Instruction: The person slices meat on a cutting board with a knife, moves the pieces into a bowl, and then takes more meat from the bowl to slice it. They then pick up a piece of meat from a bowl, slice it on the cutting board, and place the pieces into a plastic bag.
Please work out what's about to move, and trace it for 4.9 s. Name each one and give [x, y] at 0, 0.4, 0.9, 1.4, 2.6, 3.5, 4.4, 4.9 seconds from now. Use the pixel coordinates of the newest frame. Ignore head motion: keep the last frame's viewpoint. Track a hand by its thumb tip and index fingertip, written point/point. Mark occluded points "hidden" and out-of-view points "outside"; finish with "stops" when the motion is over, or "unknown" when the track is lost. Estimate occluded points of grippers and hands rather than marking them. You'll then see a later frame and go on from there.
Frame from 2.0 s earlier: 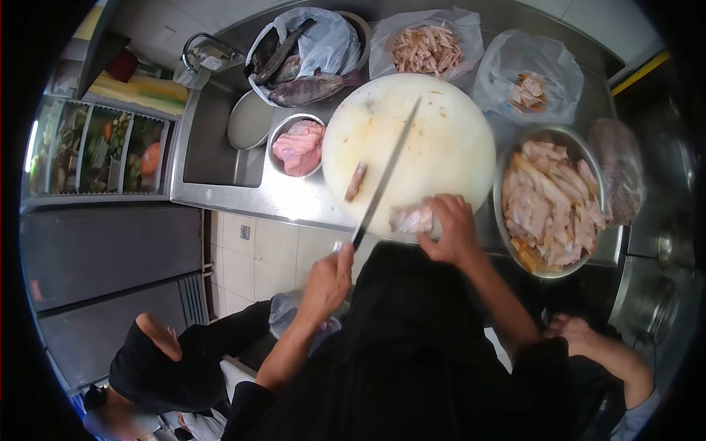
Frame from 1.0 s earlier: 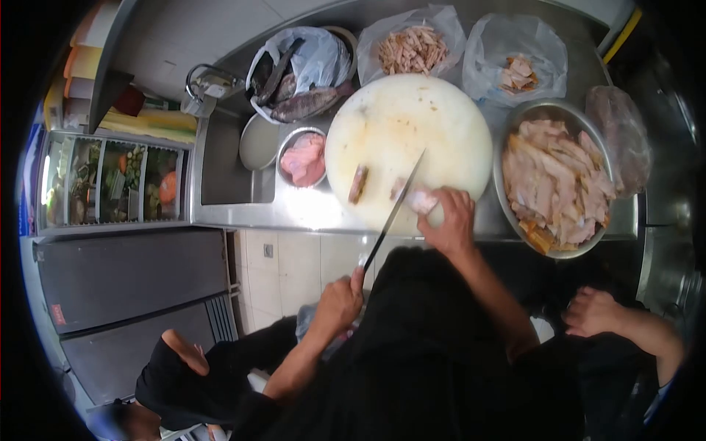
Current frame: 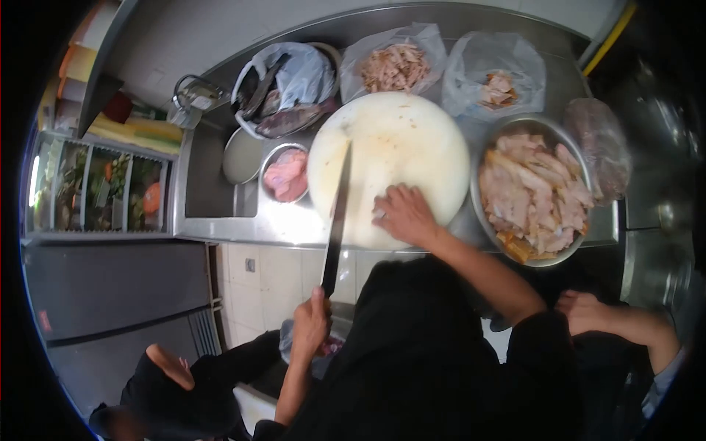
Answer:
long knife with yellow handle: [336, 232] [347, 230] [342, 210] [338, 204] [306, 240] [355, 238] [365, 209] [359, 217]
short brown-skinned piece of meat: [336, 199] [336, 199] [336, 199] hidden [338, 204] [383, 214] [387, 212] [393, 207]
left hand: [316, 287]/[327, 315] [327, 286]/[341, 316] [328, 269]/[345, 302] [326, 263]/[346, 296] [301, 290]/[324, 314] [328, 288]/[334, 315] [330, 282]/[339, 302] [329, 271]/[332, 299]
right hand: [377, 225]/[378, 204] [389, 209]/[391, 203] [400, 215]/[405, 209] [490, 71]/[495, 66] [355, 203]/[354, 198] [397, 223]/[398, 207] [403, 228]/[408, 202] [400, 219]/[404, 193]

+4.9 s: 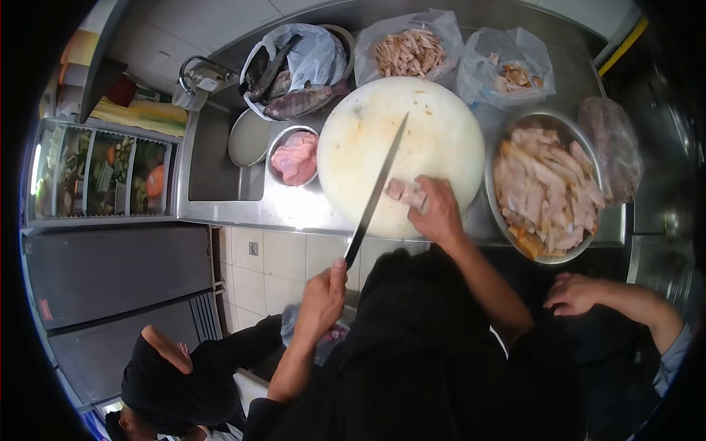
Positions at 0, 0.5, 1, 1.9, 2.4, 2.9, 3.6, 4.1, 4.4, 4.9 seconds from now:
long knife with yellow handle: [372, 204] [350, 203] [367, 199] [377, 194] [389, 187] [377, 189] [385, 187] [376, 190] [373, 190] [349, 198]
short brown-skinned piece of meat: [407, 194] [414, 159] hidden hidden hidden hidden hidden hidden hidden hidden
long pork strip with brown skin: hidden hidden hidden hidden hidden hidden hidden hidden [586, 133] [477, 127]
left hand: [339, 259]/[341, 287] [328, 261]/[343, 295] [345, 255]/[355, 289] [350, 250]/[359, 281] [359, 245]/[363, 277] [356, 247]/[364, 282] [361, 242]/[366, 276] [353, 245]/[361, 279] [350, 245]/[357, 278] [332, 258]/[346, 286]
right hand: [412, 207]/[417, 180] [410, 162]/[415, 157] [538, 93]/[538, 87] [554, 194]/[558, 182] [583, 147]/[577, 142] [576, 151]/[577, 141] [561, 158]/[560, 152] [560, 153]/[558, 144] [587, 107]/[580, 105] [452, 105]/[450, 101]

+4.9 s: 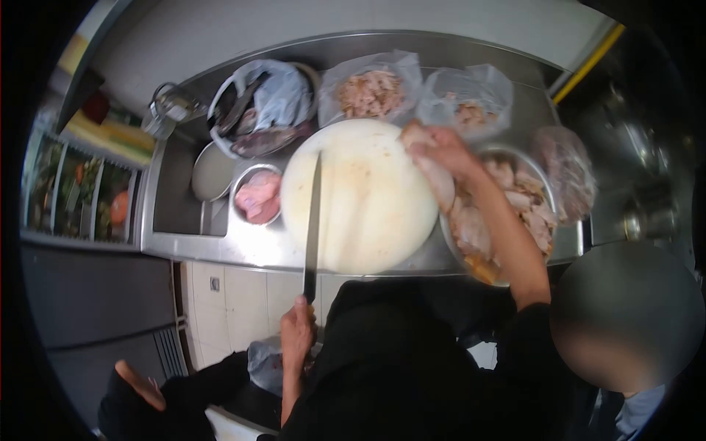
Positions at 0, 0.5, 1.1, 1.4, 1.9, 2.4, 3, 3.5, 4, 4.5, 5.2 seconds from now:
long knife with yellow handle: [312, 237] [284, 264] [288, 268] [281, 273] [295, 284] [303, 289] [291, 288] [292, 285] [288, 288] stops
long pork strip with brown skin: [432, 168] [365, 214] [339, 206] [344, 198] [340, 244] [349, 237] [343, 237] [350, 235] [342, 261] [339, 224] [337, 227]
left hand: [298, 295]/[313, 321] [278, 314]/[298, 337] [277, 314]/[294, 337] [273, 319]/[291, 342] [280, 318]/[294, 347] [283, 322]/[294, 353] [276, 321]/[293, 349] [277, 317]/[292, 346] [273, 321]/[288, 349] [275, 319]/[292, 350] [275, 321]/[294, 352]
right hand: [409, 149]/[407, 144] [345, 236]/[336, 233] [328, 236]/[344, 196] [350, 227]/[351, 200] [373, 235]/[351, 227] [354, 223]/[365, 192] [325, 230]/[324, 212] [331, 220]/[332, 207] [352, 262]/[335, 232] [334, 234]/[329, 224] [335, 227]/[338, 220]

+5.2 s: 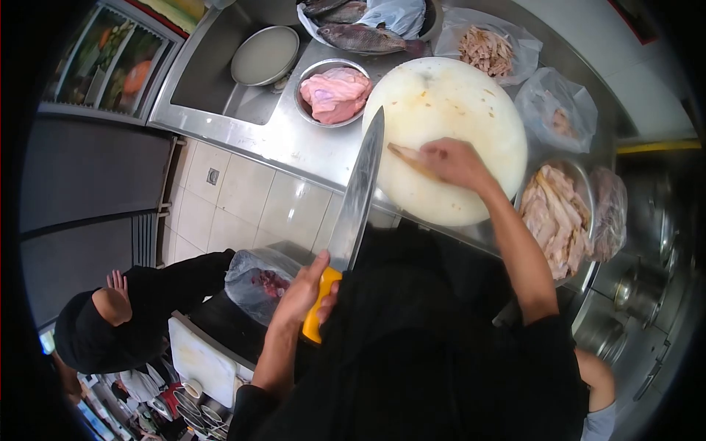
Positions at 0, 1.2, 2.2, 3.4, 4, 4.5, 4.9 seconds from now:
long knife with yellow handle: [353, 215] [351, 217] [353, 220] [374, 214] [386, 211] [394, 215] [399, 218]
long pork strip with brown skin: [422, 162] [440, 155] [430, 163] [428, 163] stops
left hand: [324, 248]/[331, 289] [321, 251]/[330, 289] [327, 252]/[331, 291] [345, 236]/[341, 274] [357, 231]/[349, 269] [362, 233]/[353, 270] [368, 238]/[359, 277]
right hand: [423, 161]/[425, 155] [439, 147]/[436, 140] [411, 168]/[411, 154] [412, 164]/[413, 152] [434, 177]/[435, 154] [452, 176]/[449, 161] [448, 175]/[455, 161]

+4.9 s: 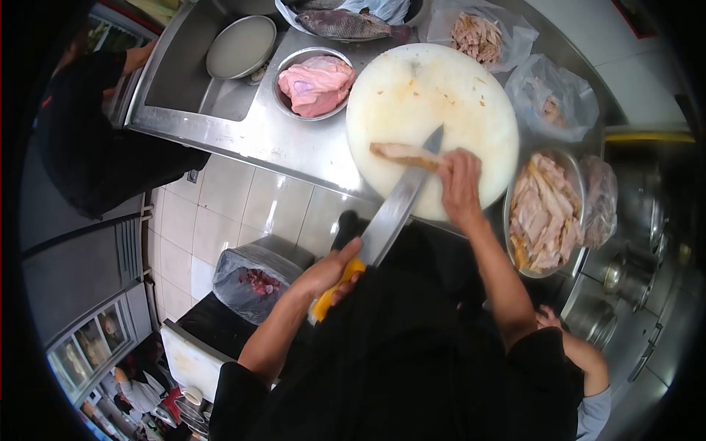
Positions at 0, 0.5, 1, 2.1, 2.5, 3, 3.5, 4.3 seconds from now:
long knife with yellow handle: [389, 216] [415, 204] [420, 206] [393, 188] [385, 187] [372, 203] [421, 189] [375, 181]
long pork strip with brown skin: [413, 157] [422, 158] [449, 142] [494, 136] stops
pale skinless pork slice: hidden hidden [410, 155] [421, 165] [420, 166] [426, 167] [430, 174] [421, 158]
left hand: [358, 239]/[350, 279] [388, 216]/[377, 254] [394, 219]/[378, 256] [357, 246]/[339, 271] [352, 237]/[333, 260] [338, 257]/[323, 279] [382, 265]/[364, 283] [345, 249]/[336, 276]
right hand: [439, 168]/[446, 154] [464, 187]/[470, 159] [469, 178]/[474, 165] [442, 200]/[449, 181] [444, 201]/[450, 185] [455, 193]/[461, 185] [445, 204]/[453, 193] [438, 154]/[447, 138]

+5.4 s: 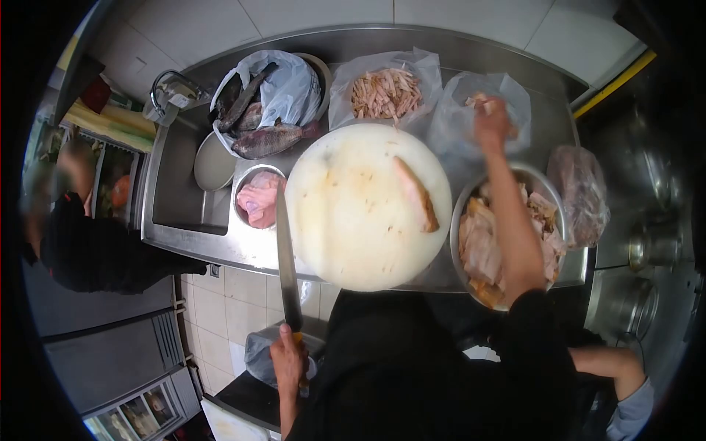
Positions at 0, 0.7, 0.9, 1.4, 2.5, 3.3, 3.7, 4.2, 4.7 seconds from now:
long knife with yellow handle: [287, 270] [300, 267] [301, 267] [314, 274] [333, 260] [338, 269] [333, 281] [330, 272] [300, 269]
long pork strip with brown skin: [416, 193] [404, 198] [386, 212] [367, 250] [366, 268] [373, 275] [370, 278] [370, 278] [352, 271]
left hand: [281, 323]/[301, 346] [292, 322]/[306, 347] [292, 321]/[307, 345] [300, 327]/[309, 344] [312, 311]/[312, 328] [322, 318]/[318, 335] [320, 323]/[315, 341] [315, 324]/[323, 340] [291, 321]/[307, 343]
right hand: [476, 101]/[488, 100] [407, 220]/[417, 204] [385, 235]/[389, 223] [353, 259]/[357, 245] [351, 267]/[351, 253] [349, 268]/[351, 252] [329, 238]/[326, 228] [479, 112]/[487, 104] [361, 260]/[353, 242]

